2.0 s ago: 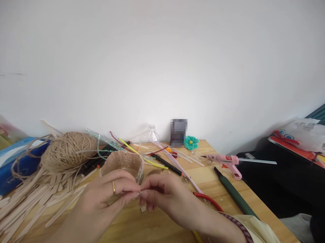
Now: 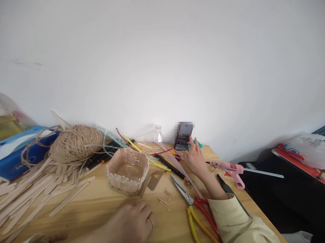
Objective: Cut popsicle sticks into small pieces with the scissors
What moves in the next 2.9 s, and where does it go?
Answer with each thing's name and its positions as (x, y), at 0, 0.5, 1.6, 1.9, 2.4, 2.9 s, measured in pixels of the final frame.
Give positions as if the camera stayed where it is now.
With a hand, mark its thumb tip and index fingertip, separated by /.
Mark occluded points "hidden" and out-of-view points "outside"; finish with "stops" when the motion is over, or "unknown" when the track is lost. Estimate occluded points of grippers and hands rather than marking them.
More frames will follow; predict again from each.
left hand: (149, 222)/(145, 225) (150, 222)/(146, 225) (148, 225)/(146, 226) (148, 223)/(145, 224) (151, 215)/(147, 224) (146, 200)/(144, 207)
right hand: (184, 150)/(186, 140) (183, 149)/(185, 140) (186, 148)/(191, 139) (214, 141)/(217, 133) (186, 164)/(182, 167) (147, 208)/(144, 218)

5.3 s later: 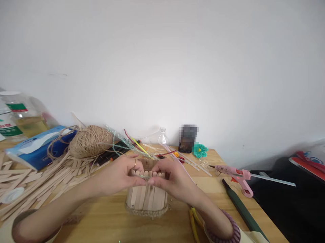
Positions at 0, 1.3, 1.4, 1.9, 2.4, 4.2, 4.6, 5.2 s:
popsicle stick basket: (147, 192) (152, 151) (150, 156) (153, 162) (147, 176) (113, 170) (119, 165) (119, 165)
left hand: (146, 180)/(135, 183) (146, 184)/(136, 156) (144, 187)/(133, 137) (145, 182)/(152, 148) (132, 204)/(141, 176) (59, 190)/(64, 178) unknown
right hand: (146, 181)/(153, 182) (160, 172)/(173, 135) (163, 175)/(171, 136) (166, 187)/(165, 138) (160, 208)/(160, 148) (93, 158)/(105, 157) (107, 181)/(111, 180) outside

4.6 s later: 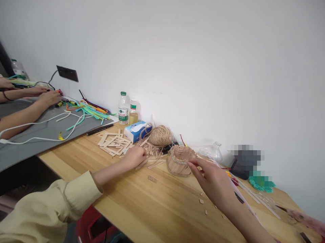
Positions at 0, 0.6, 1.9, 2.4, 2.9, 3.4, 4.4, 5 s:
right hand: (190, 164)/(188, 166) (184, 201)/(184, 209) (188, 202)/(189, 208) (191, 204)/(191, 210) (215, 208)/(209, 206) (210, 203)/(205, 201) outside outside

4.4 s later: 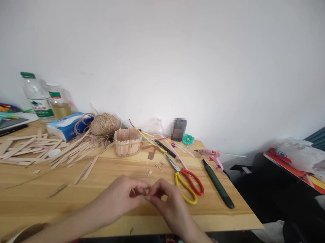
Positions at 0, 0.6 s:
left hand: (142, 196)/(152, 205) (143, 217)/(146, 228)
right hand: (146, 196)/(149, 198) (174, 190)/(171, 189)

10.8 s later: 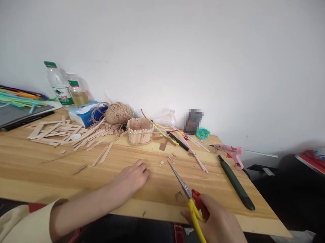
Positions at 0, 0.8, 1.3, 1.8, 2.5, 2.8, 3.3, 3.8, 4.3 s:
small popsicle stick piece: hidden (150, 146) (157, 139) (157, 139) (156, 137) stops
small popsicle stick piece: hidden hidden hidden hidden (159, 145) (158, 136) (157, 135) stops
left hand: (144, 173)/(147, 179) (152, 143)/(150, 147) (157, 138)/(157, 138) (157, 139)/(156, 140) (156, 138)/(156, 138) (157, 137)/(157, 137) (156, 134)/(156, 136) stops

